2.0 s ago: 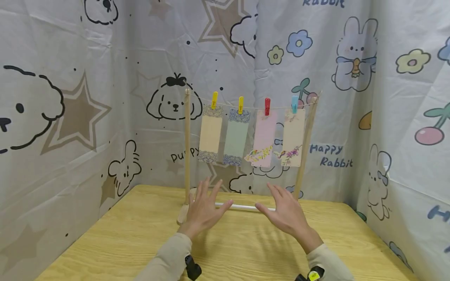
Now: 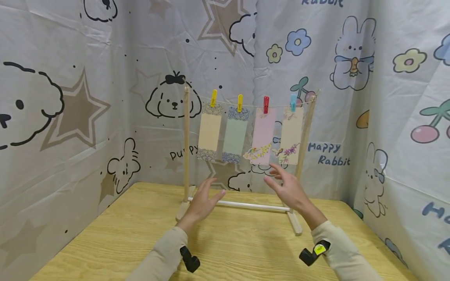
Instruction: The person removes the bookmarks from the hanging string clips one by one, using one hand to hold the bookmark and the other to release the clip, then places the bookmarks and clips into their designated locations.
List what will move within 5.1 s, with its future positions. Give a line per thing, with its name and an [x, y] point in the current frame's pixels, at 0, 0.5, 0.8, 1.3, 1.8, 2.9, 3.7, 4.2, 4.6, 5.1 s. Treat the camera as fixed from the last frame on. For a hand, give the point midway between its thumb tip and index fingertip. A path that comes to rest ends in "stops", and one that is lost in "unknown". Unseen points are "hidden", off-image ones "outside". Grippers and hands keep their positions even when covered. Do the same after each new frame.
left hand: [221, 182] [220, 182] [219, 179] [219, 177] [214, 172] [205, 166] [201, 161] [202, 156] stops
right hand: [266, 169] [266, 163] [264, 161] [264, 157] [260, 153] [256, 149] [253, 145] [251, 141] [250, 139] [244, 138]

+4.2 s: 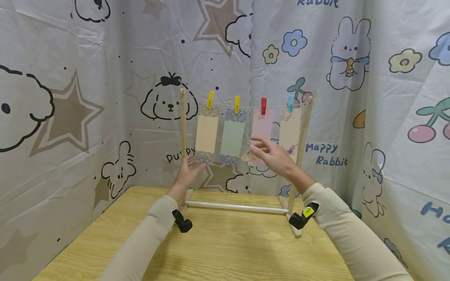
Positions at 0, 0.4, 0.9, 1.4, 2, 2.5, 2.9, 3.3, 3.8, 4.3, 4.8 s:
right hand: [249, 142] [248, 141] [241, 140] [243, 138] [245, 132] [243, 126] [242, 118] [235, 111] [226, 104] [219, 98] [217, 95]

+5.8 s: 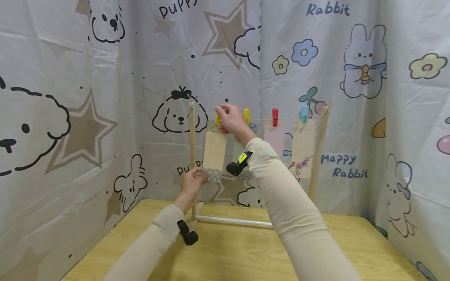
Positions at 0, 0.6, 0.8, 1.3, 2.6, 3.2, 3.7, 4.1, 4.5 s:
yellow clothespin: [219, 117] [218, 118] [219, 117] [219, 117] [224, 110] [224, 108] [223, 107] [222, 108] [220, 112]
right hand: [217, 108] [217, 109] [216, 110] [220, 108] [229, 102] [231, 100] [230, 100] [227, 102] [226, 103]

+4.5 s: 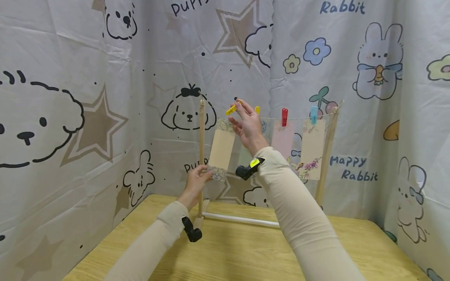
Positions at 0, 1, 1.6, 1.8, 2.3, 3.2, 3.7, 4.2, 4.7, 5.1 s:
beige bookmark with floral ends: [221, 150] [220, 151] [220, 152] [220, 153] [220, 155] [219, 159] [216, 163] [217, 165] [218, 169] [218, 172]
yellow clothespin: [231, 110] [233, 116] [235, 120] [236, 123] [237, 127] [238, 134] [240, 139] [245, 141] [249, 145] [251, 148]
left hand: [213, 170] [212, 171] [212, 173] [213, 173] [212, 176] [211, 180] [207, 183] [208, 186] [209, 190] [208, 192]
right hand: [236, 102] [236, 108] [238, 113] [239, 114] [239, 120] [240, 125] [242, 130] [247, 133] [251, 136] [253, 139]

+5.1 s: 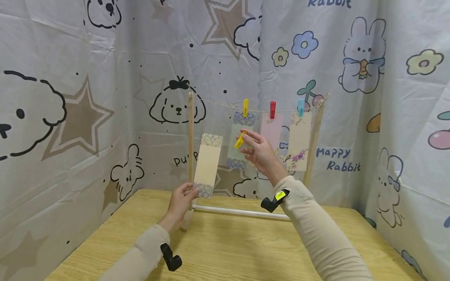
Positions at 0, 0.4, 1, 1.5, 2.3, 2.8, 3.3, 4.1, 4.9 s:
beige bookmark with floral ends: [207, 165] [207, 167] [204, 169] [204, 174] [203, 181] [206, 187] [206, 190] [207, 199] [207, 209]
yellow clothespin: [240, 141] [243, 143] [246, 148] [246, 152] [249, 158] [253, 165] [256, 174] [268, 192] [276, 207]
left hand: [198, 186] [198, 187] [195, 191] [194, 195] [194, 202] [195, 208] [195, 212] [195, 218] [195, 228]
right hand: [242, 132] [244, 135] [247, 140] [247, 142] [251, 148] [253, 156] [257, 165] [267, 184] [275, 198]

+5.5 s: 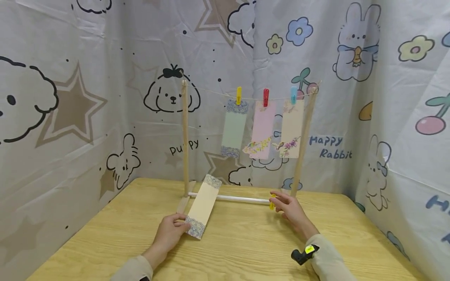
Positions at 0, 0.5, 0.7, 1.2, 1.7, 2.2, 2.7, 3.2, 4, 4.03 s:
beige bookmark with floral ends: [203, 205] [202, 212] [201, 214] [197, 217] [196, 220] stops
yellow clothespin: [273, 202] [273, 206] [272, 208] [272, 208] [270, 207] [269, 206] [268, 206] [268, 208] stops
left hand: [190, 219] [191, 223] [190, 225] [189, 227] [186, 227] [189, 231] stops
right hand: [269, 193] [268, 198] [266, 199] [266, 200] [265, 201] [264, 203] [264, 204] [263, 206] stops

